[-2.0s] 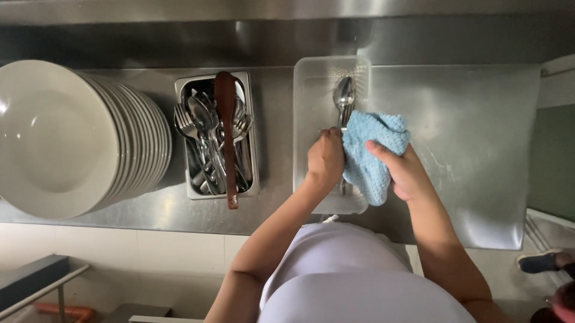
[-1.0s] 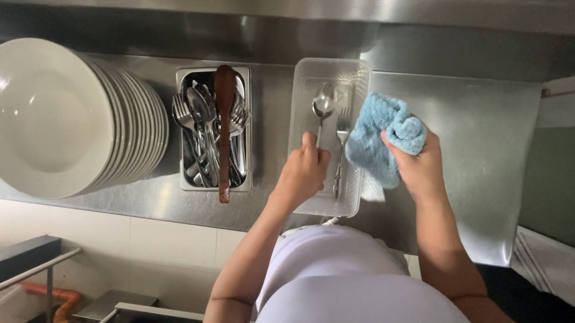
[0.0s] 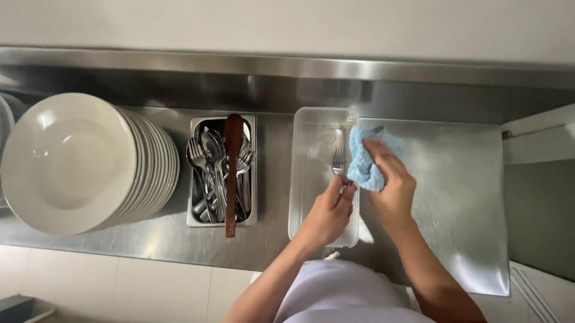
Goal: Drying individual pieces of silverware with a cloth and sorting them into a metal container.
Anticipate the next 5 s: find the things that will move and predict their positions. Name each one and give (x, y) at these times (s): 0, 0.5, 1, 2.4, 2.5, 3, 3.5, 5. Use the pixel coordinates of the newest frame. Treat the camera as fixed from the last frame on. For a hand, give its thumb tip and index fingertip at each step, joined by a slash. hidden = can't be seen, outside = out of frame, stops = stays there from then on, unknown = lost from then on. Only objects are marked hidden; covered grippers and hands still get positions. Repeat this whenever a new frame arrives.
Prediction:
light blue cloth: (367, 159) (365, 166) (392, 167) (350, 197) (359, 196) (335, 206) (328, 218) (335, 216)
steel spoon: (359, 163) (359, 158) (349, 171) (346, 170) (354, 165) (314, 189) (301, 180) (272, 178)
left hand: (354, 187)/(355, 190) (351, 187)/(351, 190) (340, 192)/(346, 196) (331, 211)/(325, 226) (325, 208)/(314, 218) (310, 186)/(330, 179) (295, 182)/(316, 180) (276, 178)/(290, 192)
right hand: (360, 165)/(368, 139) (362, 173)/(365, 152) (387, 165)/(394, 145) (346, 192)/(341, 182) (354, 188)/(349, 178) (326, 205)/(325, 186) (314, 206)/(314, 207) (326, 219)/(323, 208)

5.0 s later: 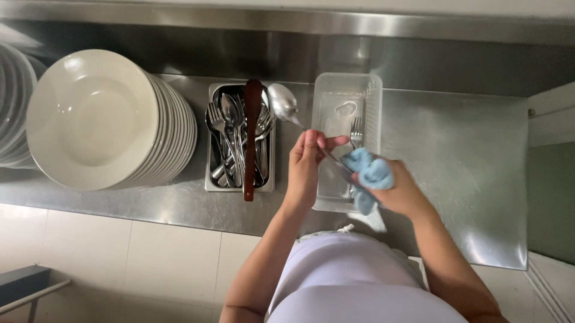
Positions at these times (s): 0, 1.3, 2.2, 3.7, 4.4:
light blue cloth: (367, 175) (341, 180) (278, 176) (294, 155) (292, 154)
steel spoon: (307, 131) (287, 147) (247, 139) (260, 146) (267, 140)
left hand: (311, 132)/(325, 147) (264, 170)/(280, 169) (240, 159)/(238, 147) (248, 117)/(242, 117) (255, 112)/(246, 107)
right hand: (359, 177)/(356, 167) (345, 177)/(342, 165) (283, 167)/(284, 156) (305, 140)/(304, 129) (302, 139)/(301, 130)

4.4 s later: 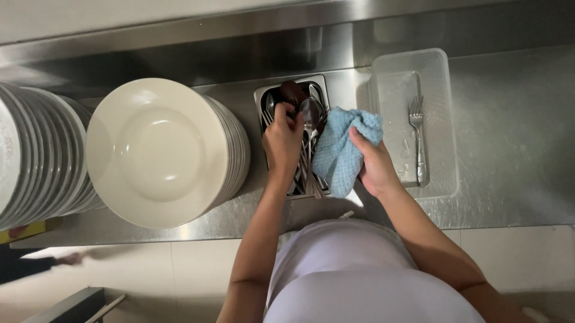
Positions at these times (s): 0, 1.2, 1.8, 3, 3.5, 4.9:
light blue cloth: (345, 148) (449, 140) (459, 110) (412, 127) (405, 138) (515, 103)
steel spoon: (309, 139) (274, 155) stops
steel fork: (418, 142) (389, 135) (413, 142) (421, 124) (403, 126) (446, 136)
left hand: (300, 114)/(290, 111) (378, 156)/(376, 150) (392, 138)/(399, 144) (392, 157)/(393, 164) (381, 164)/(383, 165) (412, 149)/(417, 147)
right hand: (355, 131)/(349, 122) (480, 125)/(464, 113) (455, 114)/(456, 96) (393, 133)/(400, 121) (392, 152)/(394, 137) (552, 98)/(539, 81)

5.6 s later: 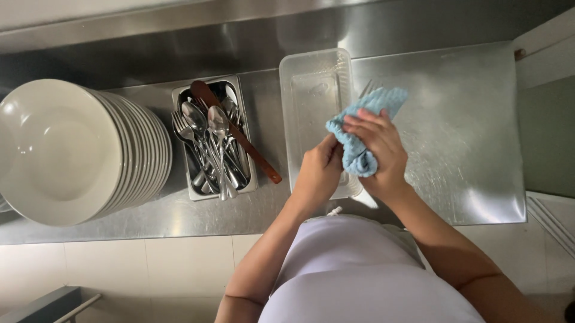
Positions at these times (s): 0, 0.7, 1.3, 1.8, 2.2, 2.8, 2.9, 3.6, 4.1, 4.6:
light blue cloth: (361, 130) (357, 132) (361, 124) (367, 133) (350, 139) (398, 129) (401, 131) (389, 135) (382, 143) (360, 161)
steel fork: (350, 117) (345, 114) (344, 126) (318, 125) (365, 114) (416, 97) (422, 99) (407, 108) (386, 113) (349, 131)
left hand: (343, 145)/(346, 147) (338, 142)/(343, 148) (339, 146)/(342, 151) (319, 142)/(330, 138) (342, 148)/(341, 129) (375, 185)/(367, 125) (382, 186)/(366, 122) (355, 174)/(356, 143) (355, 151)/(339, 110) (353, 139)/(354, 122)
right hand: (345, 148)/(346, 126) (349, 140)/(349, 121) (353, 132)/(357, 109) (378, 124)/(378, 112) (354, 138)/(344, 129) (408, 111)/(386, 127) (406, 116)/(391, 125) (382, 133)/(368, 134) (384, 125)/(374, 132) (344, 152)/(345, 153)

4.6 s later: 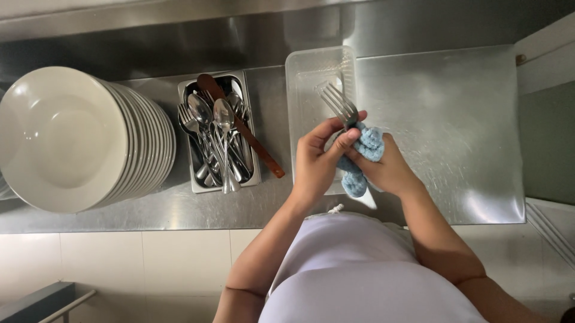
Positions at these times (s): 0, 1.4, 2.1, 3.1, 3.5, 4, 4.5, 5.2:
light blue cloth: (361, 157) (358, 156) (337, 191) (297, 178) (289, 176) (287, 174) (293, 162) (277, 173)
steel fork: (352, 126) (326, 125) (285, 144) (239, 129) (234, 122) (227, 128) (224, 133) (224, 133)
left hand: (356, 132)/(358, 116) (331, 129)/(338, 128) (310, 154)/(321, 150) (260, 150)/(251, 144) (254, 146)/(240, 143) (250, 146)/(239, 142) (282, 182)/(277, 143) (257, 159)/(269, 145)
right hand: (346, 147)/(347, 149) (345, 157)/(339, 145) (324, 187)/(325, 180) (288, 174)/(287, 170) (282, 168)/(281, 164) (280, 166)/(279, 164) (307, 157)/(298, 151) (278, 189)/(278, 171)

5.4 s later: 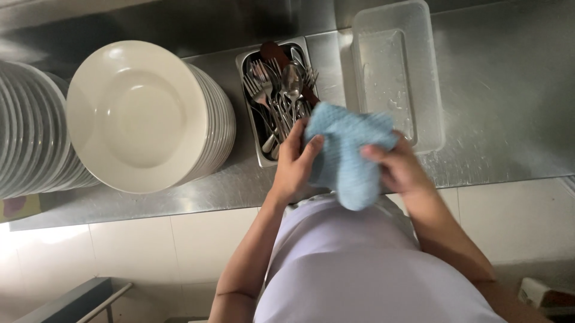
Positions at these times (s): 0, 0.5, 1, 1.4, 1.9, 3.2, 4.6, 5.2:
light blue cloth: (350, 151) (523, 101) (483, 120) (464, 119) (434, 131) (411, 124) (434, 134) (404, 154)
left hand: (317, 138)/(318, 121) (368, 150)/(352, 134) (370, 143)/(351, 132) (364, 141)/(356, 149) (352, 158)/(346, 138) (355, 97)/(397, 92) (393, 104)/(394, 100) (381, 119)/(376, 123)
right hand: (367, 149)/(360, 137) (550, 128)/(548, 89) (518, 98)/(503, 99) (462, 91)/(462, 93) (418, 109)/(432, 110) (452, 253)/(414, 203) (509, 86)/(442, 102) (400, 149)/(392, 140)

